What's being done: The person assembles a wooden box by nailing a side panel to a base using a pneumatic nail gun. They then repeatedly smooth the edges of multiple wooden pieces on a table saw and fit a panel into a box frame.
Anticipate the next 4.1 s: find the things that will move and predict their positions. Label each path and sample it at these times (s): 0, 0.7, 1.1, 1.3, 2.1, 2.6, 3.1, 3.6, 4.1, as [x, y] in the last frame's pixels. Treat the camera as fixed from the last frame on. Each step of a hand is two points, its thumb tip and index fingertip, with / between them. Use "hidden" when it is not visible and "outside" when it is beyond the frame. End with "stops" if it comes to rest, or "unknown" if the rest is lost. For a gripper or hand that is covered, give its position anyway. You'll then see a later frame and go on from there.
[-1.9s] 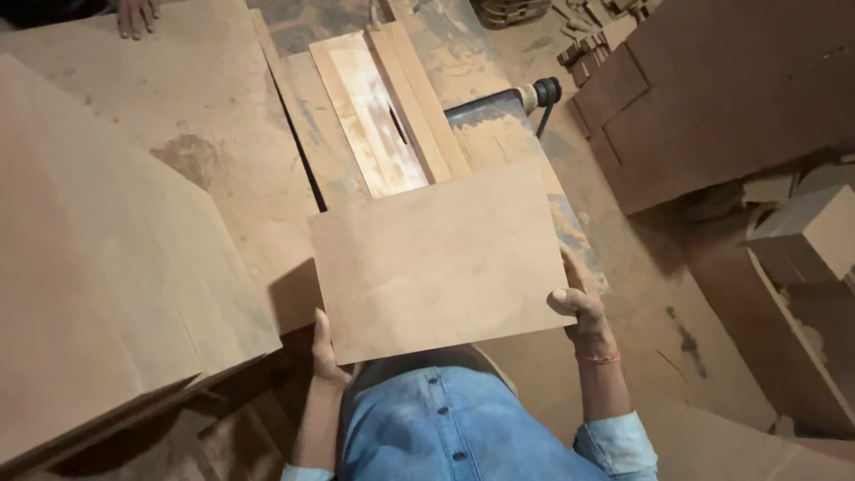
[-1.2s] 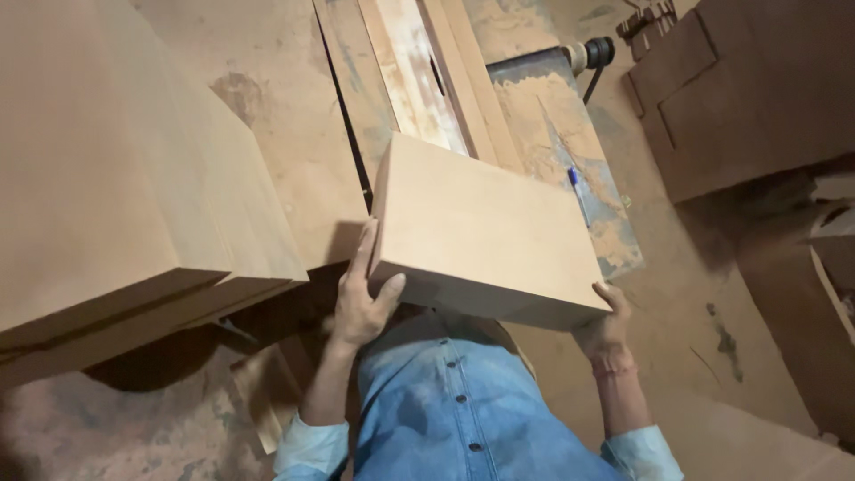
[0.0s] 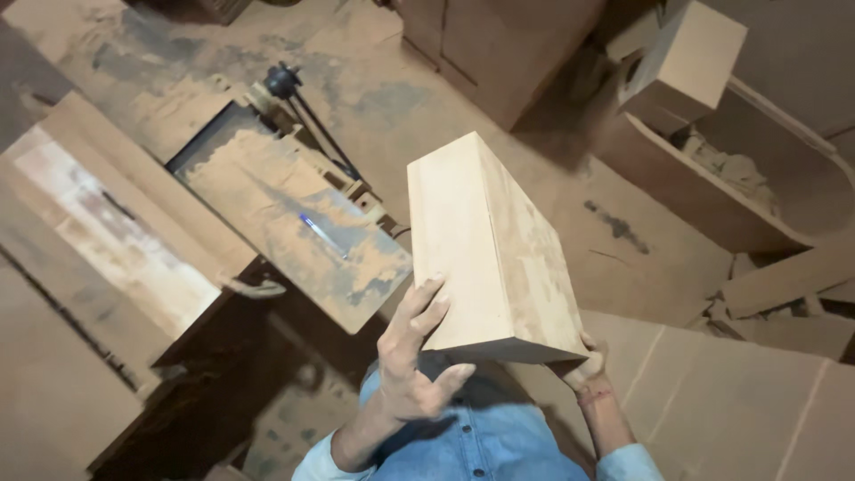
pale wooden box: [488, 254] [517, 142] [468, 15] outside outside outside outside outside outside
left hand: [469, 365]/[443, 298] [456, 143]/[417, 124] [408, 14]/[351, 8] outside/[302, 7] outside outside outside outside outside
right hand: [583, 330]/[551, 316] [615, 182]/[591, 166] [567, 26]/[535, 23] outside outside outside outside outside outside

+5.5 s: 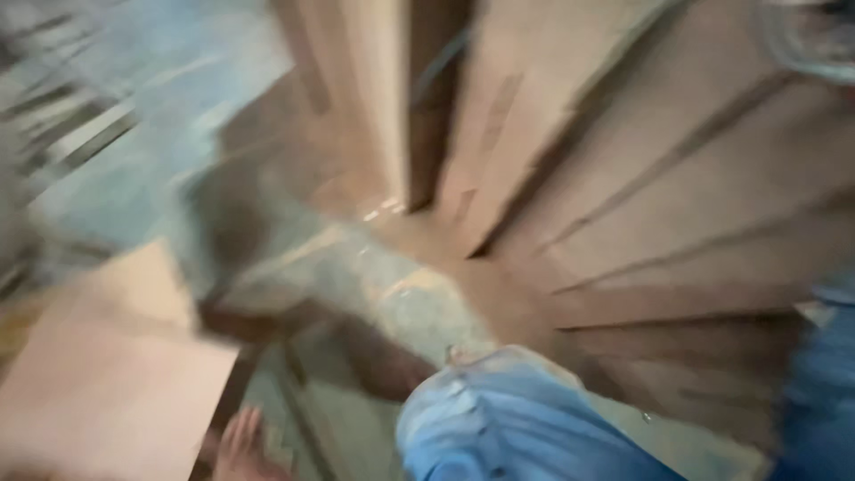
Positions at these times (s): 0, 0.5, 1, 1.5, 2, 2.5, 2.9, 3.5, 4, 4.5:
pale wooden box: [114, 408] [108, 411] [145, 405] [146, 405] [147, 402] [146, 403] [148, 400] [137, 413] [134, 414] [125, 420]
red and black pneumatic nail gun: hidden hidden hidden [186, 408] [156, 415] [161, 416] [158, 424] [147, 456] [144, 461] outside
left hand: [219, 426]/[226, 422] [227, 401]/[210, 395] [240, 398]/[223, 385] [230, 387]/[210, 382] [225, 387]/[206, 384] [225, 386]/[207, 383] [229, 382]/[211, 381] [216, 417]/[193, 413] [213, 419]/[192, 415] [210, 441]/[187, 431]

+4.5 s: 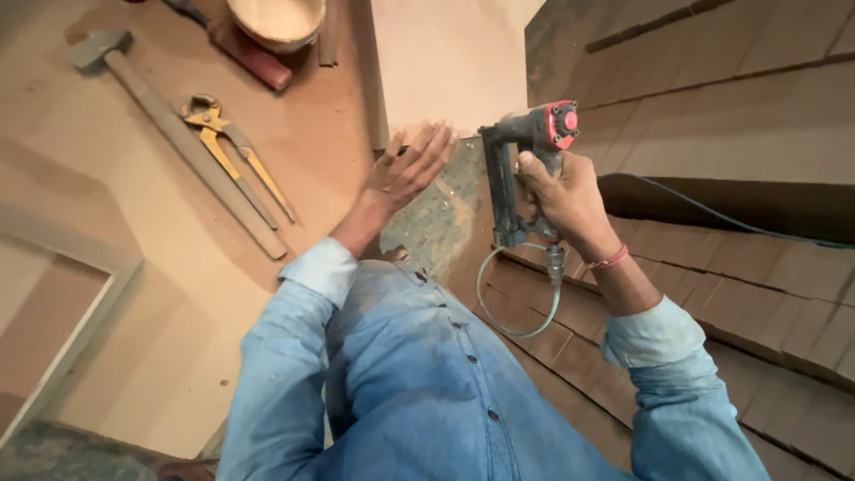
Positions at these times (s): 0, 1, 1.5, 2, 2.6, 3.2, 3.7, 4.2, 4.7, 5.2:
pale wooden box: [448, 56] [441, 55] [444, 57] [459, 45] [431, 78] [444, 86] [455, 94] [433, 48] [596, 151] outside
red and black pneumatic nail gun: [529, 163] [509, 165] [496, 170] [581, 219] outside outside outside hidden hidden hidden
left hand: [440, 156]/[456, 132] [426, 148]/[430, 135] [424, 145]/[425, 135] [425, 146]/[429, 138] [422, 145]/[394, 139] unknown
right hand: [523, 155]/[529, 179] [502, 157]/[513, 181] [487, 165]/[503, 190] [576, 213]/[572, 234] outside outside [821, 429]/outside [493, 97]/[466, 90] [628, 217]/[594, 199] outside

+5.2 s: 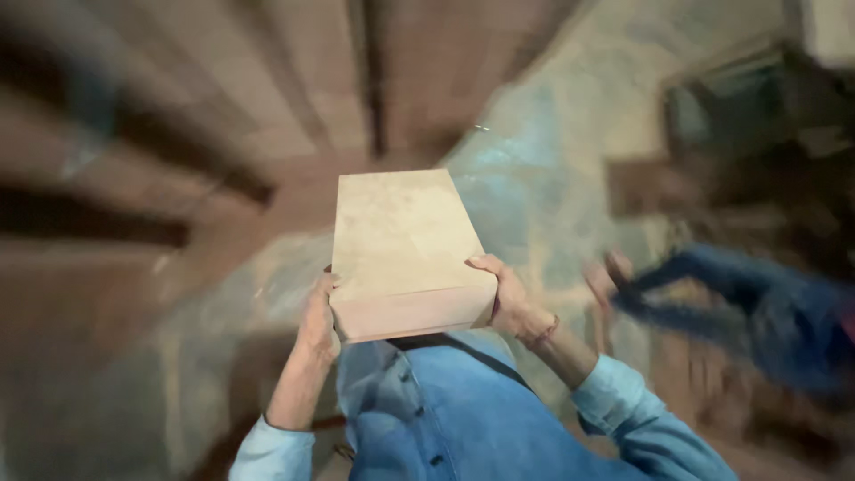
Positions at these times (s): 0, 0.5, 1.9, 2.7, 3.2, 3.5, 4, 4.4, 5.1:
pale wooden box: [407, 251] [694, 166] hidden hidden hidden hidden hidden hidden hidden
left hand: [333, 283]/[346, 267] [540, 151]/[543, 154] outside outside outside outside outside outside outside
right hand: [470, 260]/[446, 266] [708, 243]/[693, 232] outside outside outside outside outside outside outside

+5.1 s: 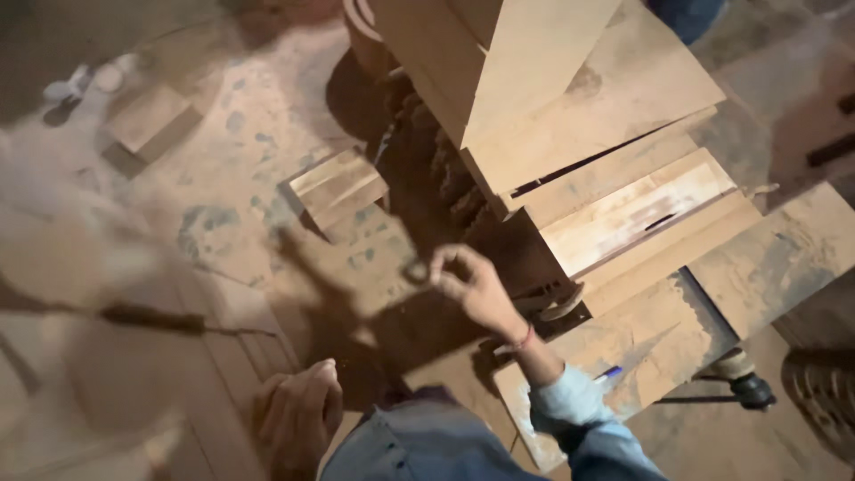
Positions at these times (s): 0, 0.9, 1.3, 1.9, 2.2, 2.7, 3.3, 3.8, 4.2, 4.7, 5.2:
pale wooden box: hidden outside outside outside [512, 64] [547, 186] [585, 245] [655, 184] [727, 147] [792, 121] [814, 99]
left hand: [332, 366]/[329, 361] [369, 54]/[371, 44] [384, 9]/[389, 1] outside [444, 20]/outside [526, 189]/[542, 138] [565, 223]/[592, 204] [610, 200]/[627, 188] [678, 169]/[687, 158] [745, 137]/[745, 126] [777, 109]/[782, 96]
right hand: [438, 275]/[439, 259] outside outside [576, 9]/[573, 29] [505, 163]/[503, 162] [526, 255]/[510, 255] [526, 288]/[517, 291] [586, 200]/[643, 226] [658, 157]/[725, 176] [729, 121]/[800, 137] [755, 110]/[823, 119]

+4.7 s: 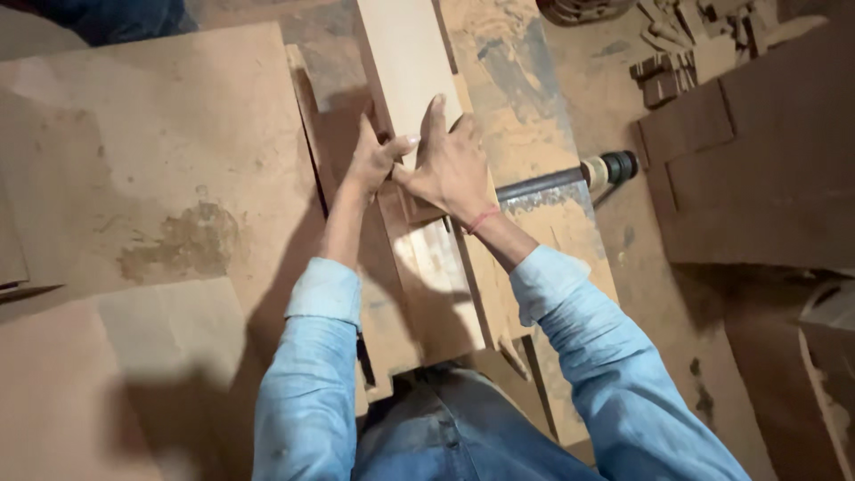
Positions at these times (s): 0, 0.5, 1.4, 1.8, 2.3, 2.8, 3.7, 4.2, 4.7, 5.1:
pale wooden box: [412, 73] [396, 45] [510, 376] [488, 318] [446, 143] [400, 33] [488, 381] [450, 257] [406, 87] [385, 23]
left hand: [412, 140]/[377, 95] [395, 105]/[361, 54] [478, 439]/[456, 377] [471, 396]/[445, 332] [434, 253]/[408, 190] [401, 154]/[371, 93] [494, 459]/[461, 376] [463, 341]/[435, 266] [408, 154]/[389, 108] [385, 80]/[369, 42]
right hand: [391, 168]/[446, 92] [386, 129]/[434, 57] outside/[571, 441] [475, 419]/[549, 334] [429, 209]/[492, 114] [374, 83]/outside outside/[558, 460] [451, 360]/[508, 292] [396, 182]/[454, 107] [365, 107]/[424, 34]

